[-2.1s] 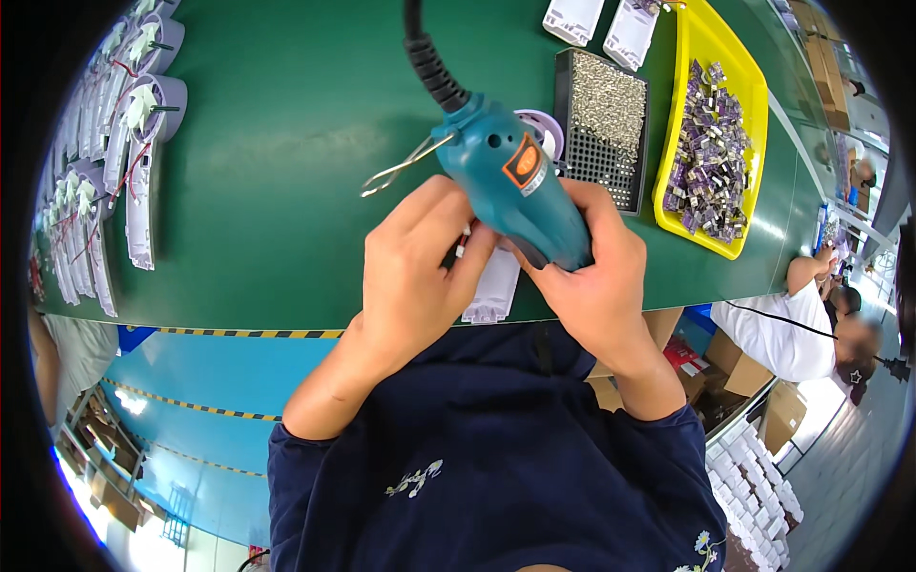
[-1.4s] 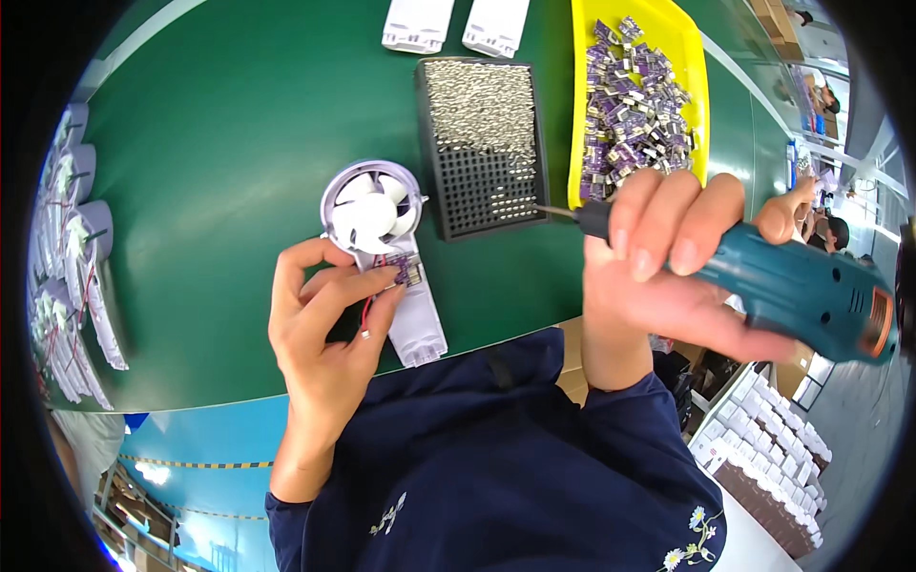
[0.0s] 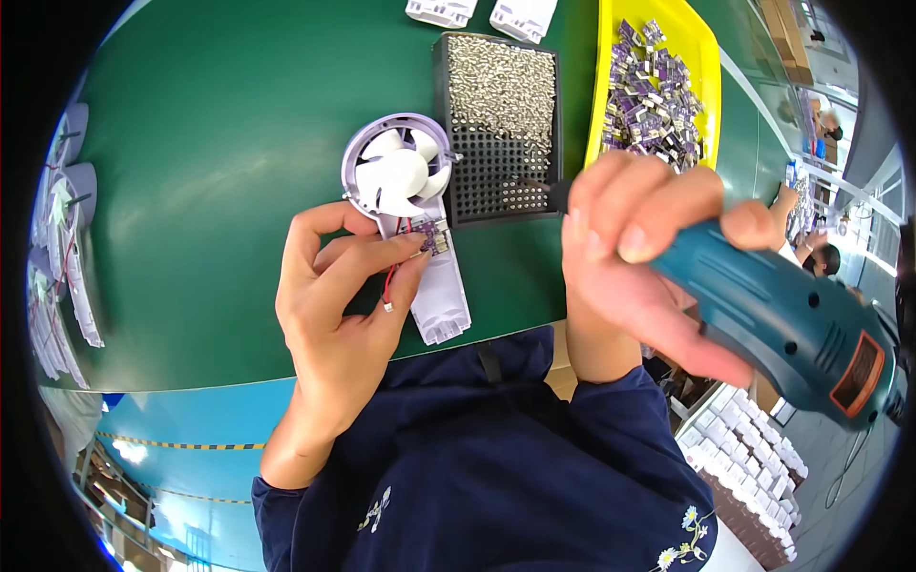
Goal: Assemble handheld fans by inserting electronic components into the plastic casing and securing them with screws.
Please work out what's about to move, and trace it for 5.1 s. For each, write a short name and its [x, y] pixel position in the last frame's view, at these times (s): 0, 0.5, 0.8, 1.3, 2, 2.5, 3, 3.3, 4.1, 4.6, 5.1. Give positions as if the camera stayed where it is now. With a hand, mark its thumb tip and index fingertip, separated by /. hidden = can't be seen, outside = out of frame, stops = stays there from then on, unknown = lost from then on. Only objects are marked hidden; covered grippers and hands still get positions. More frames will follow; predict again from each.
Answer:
teal electric screwdriver: [744, 300] [693, 421] [673, 416] [645, 464] [692, 303] [650, 263] [626, 250] [623, 249] [629, 247] [632, 247] [660, 235]
lilac handheld fan casing: [418, 226] [423, 222] [425, 221] [424, 221] outside outside stops
lilac handheld fan casing: [76, 250] [76, 250] [76, 250] [76, 250] [76, 250] [76, 250] [76, 250] [76, 250] [185, 172] [210, 158] [188, 185]
lilac handheld fan casing: [58, 327] [58, 327] [58, 327] [58, 327] [58, 327] [58, 327] [58, 327] [72, 298] [152, 269] [184, 261] [177, 287]
lilac handheld fan casing: hidden hidden hidden hidden hidden hidden hidden hidden [88, 253] [118, 225] hidden
lilac handheld fan casing: hidden hidden hidden hidden hidden hidden hidden hidden [84, 238] [98, 222] hidden
left hand: [412, 257]/[403, 239] [421, 255]/[414, 239] [423, 256]/[417, 240] [417, 247]/[416, 223] outside outside unknown
right hand: [721, 416]/[768, 231] [674, 524]/[738, 399] [654, 526]/[703, 378] [623, 503]/[621, 395] [704, 338]/[670, 274] [668, 288]/[615, 239] [658, 268]/[599, 228] [657, 266]/[600, 221] [657, 272]/[592, 225] [660, 275]/[593, 230] [659, 275]/[611, 222]

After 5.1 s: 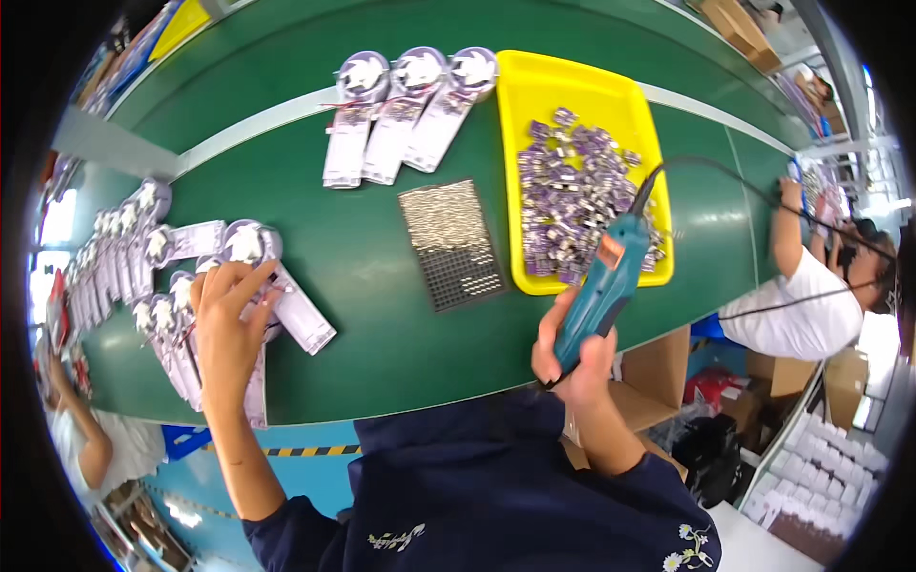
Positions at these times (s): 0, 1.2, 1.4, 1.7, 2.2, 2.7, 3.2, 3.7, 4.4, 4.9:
teal electric screwdriver: [601, 293] [472, 256] [401, 321] [417, 290] [433, 278] [420, 304] [567, 249] [618, 302] [607, 302] [595, 306]
lilac handheld fan casing: [278, 283] [413, 321] [427, 340] [436, 340] [431, 331] [432, 344] [419, 322] [405, 328] [417, 328] [435, 320]
left hand: [270, 296]/[270, 267] [386, 327]/[377, 318] [387, 331]/[376, 315] [392, 318]/[383, 305] [395, 313]/[385, 305] [403, 338]/[394, 324] [417, 345]/[405, 323] [411, 349]/[399, 321] [422, 348]/[406, 320] [437, 340]/[422, 316]
right hand: [599, 326]/[562, 294] [489, 288]/[487, 239] [449, 336]/[411, 296] [431, 336]/[421, 290] [429, 328]/[433, 296] [431, 341]/[433, 302] [608, 304]/[507, 240] [671, 396]/[603, 237] [649, 398]/[572, 240] [637, 406]/[562, 250]

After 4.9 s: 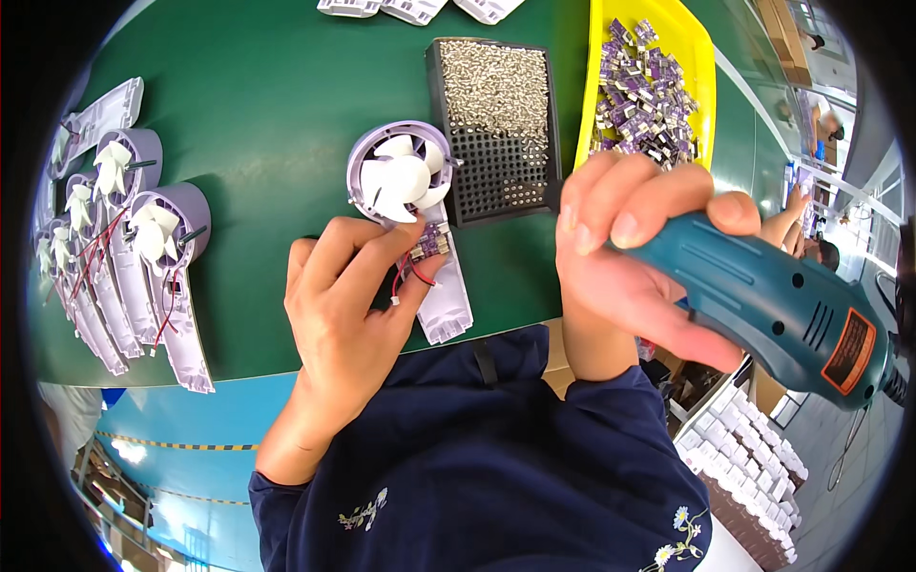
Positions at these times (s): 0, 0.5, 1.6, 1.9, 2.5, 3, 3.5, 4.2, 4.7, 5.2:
teal electric screwdriver: [730, 282] [689, 415] [738, 305] [702, 285] [663, 257] [643, 237] [638, 223] [636, 241] [717, 158] [662, 67]
lilac handheld fan casing: [348, 6] [348, 6] [348, 6] [348, 6] [348, 6] [348, 6] [348, 6] [348, 6] outside outside
lilac handheld fan casing: [421, 232] [428, 226] [421, 223] [333, 157] [176, 16] outside outside outside outside outside
left hand: [428, 261]/[416, 228] [428, 261]/[417, 227] [421, 253]/[414, 213] [330, 152]/[331, 128] outside outside outside outside [401, 2]/outside [208, 95]/outside
right hand: [721, 395]/[749, 211] [674, 515]/[751, 372] [761, 362]/[758, 266] [716, 326]/[696, 250] [677, 283]/[639, 226] [662, 260]/[622, 213] [658, 246]/[608, 204] [653, 260]/[610, 223] [677, 172]/[686, 158] [653, 113]/[673, 88]

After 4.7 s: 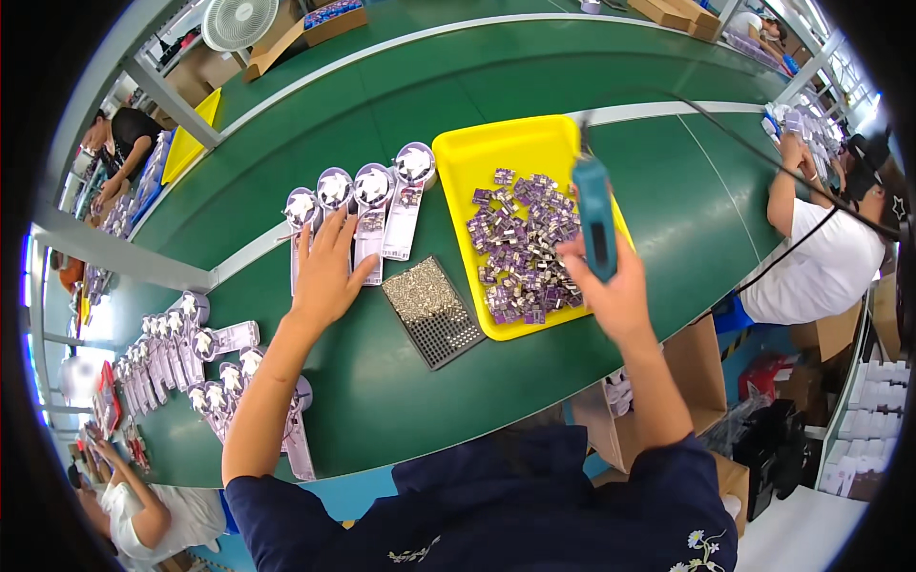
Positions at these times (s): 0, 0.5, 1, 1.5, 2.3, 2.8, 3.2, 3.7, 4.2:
teal electric screwdriver: [595, 222] [515, 198] [523, 329] [578, 329] [524, 375] [365, 370] [375, 367] [378, 369] [362, 376]
lilac handheld fan casing: [334, 207] [341, 252] stops
lilac handheld fan casing: [301, 233] [304, 282] stops
lilac handheld fan casing: [298, 425] [298, 425] [298, 425] [303, 421] [372, 403] [381, 412] [374, 413] [379, 412] [384, 406]
small purple circuit board: hidden hidden [515, 378] [513, 375] hidden hidden [383, 396] stops
left hand: [368, 258]/[348, 218] [294, 339]/[271, 299] [300, 444]/[275, 422] [313, 436]/[303, 419] [358, 415]/[352, 406] [360, 401]/[350, 397] [359, 400]/[349, 394] [377, 408]/[366, 398] [384, 405]/[366, 394]
right hand: [568, 261]/[574, 244] [529, 234]/[535, 202] [519, 374]/[518, 347] [547, 369]/[555, 350] [543, 386]/[519, 361] [387, 406]/[374, 369] [392, 402]/[380, 368] [397, 399]/[384, 368] [389, 402]/[379, 372]

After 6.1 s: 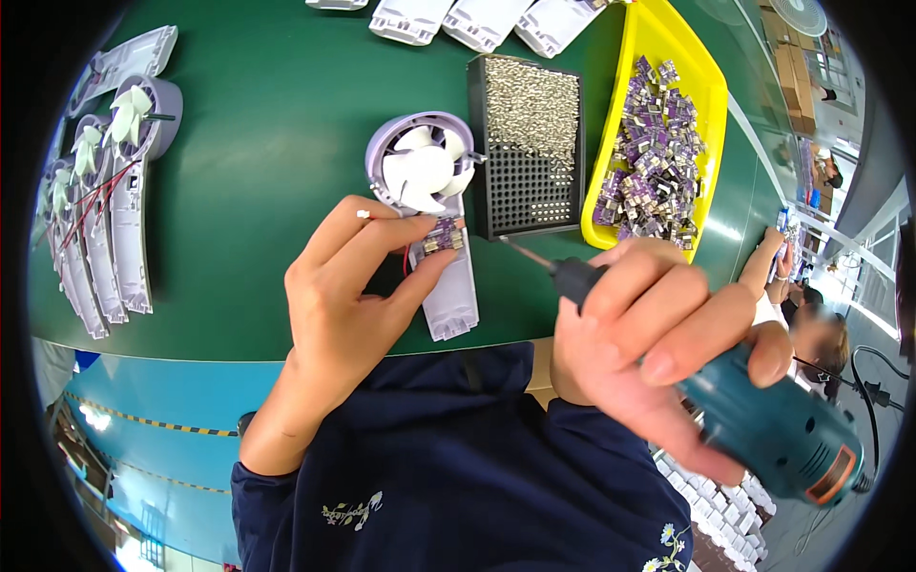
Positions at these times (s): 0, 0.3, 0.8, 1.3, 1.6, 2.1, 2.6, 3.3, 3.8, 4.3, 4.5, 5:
teal electric screwdriver: [730, 393] [684, 402] [651, 444] [709, 310] [690, 281] [690, 281] [684, 269] [685, 262] [761, 160] [715, 139] [713, 167] [694, 157]
lilac handheld fan casing: [437, 222] [436, 225] [437, 223] [255, 51] outside outside outside outside stops
lilac handheld fan casing: [126, 61] [126, 61] [126, 61] [126, 61] [126, 61] [126, 61] [126, 61] [126, 66] [111, 71] hidden [272, 175] [374, 262]
small purple circuit board: [444, 236] [447, 236] [443, 234] [277, 46] hidden hidden hidden hidden hidden hidden hidden hidden
left hand: [434, 252]/[423, 221] [439, 255]/[427, 226] [442, 252]/[430, 224] [284, 78]/[269, 44] outside outside outside unknown
right hand: [709, 504]/[788, 359] [662, 522]/[727, 359] [609, 521]/[661, 395] [715, 370]/[701, 270] [697, 335]/[666, 238] [691, 338]/[655, 239] [694, 320]/[649, 227] [698, 304]/[645, 221] [722, 172]/[728, 158] [686, 166]/[694, 156] [676, 194]/[688, 177] [655, 187]/[672, 177]

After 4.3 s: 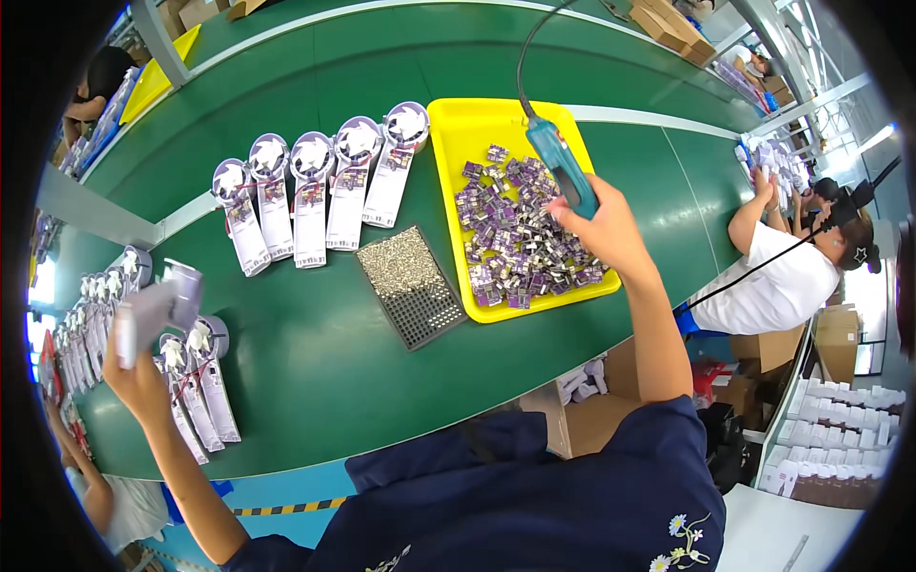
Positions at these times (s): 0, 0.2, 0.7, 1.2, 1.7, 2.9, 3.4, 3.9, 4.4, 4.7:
teal electric screwdriver: [564, 169] [575, 192] [549, 201] [547, 202] [527, 209] [375, 352] [377, 346] [377, 365] [545, 298] [565, 277]
lilac handheld fan casing: [157, 307] [273, 355] [356, 388] [352, 391] [368, 381] [382, 399] [380, 399] [383, 398] [375, 381] [387, 371]
small purple circuit board: hidden hidden hidden hidden hidden hidden [375, 388] [375, 388] [376, 387] [390, 376]
left hand: [134, 322]/[139, 309] [245, 354]/[254, 337] [349, 411]/[357, 396] [340, 391]/[338, 387] [356, 382]/[351, 377] [355, 380]/[348, 372] [355, 379]/[348, 370] [369, 399]/[354, 376] [377, 400]/[362, 380] [393, 393]/[376, 371]
right hand: [554, 210]/[560, 195] [558, 238]/[565, 215] [535, 246]/[545, 228] [541, 242]/[539, 223] [544, 241]/[541, 217] [386, 390]/[375, 351] [384, 389]/[379, 358] [401, 394]/[381, 356] [630, 334]/[486, 257] [632, 352]/[541, 231]

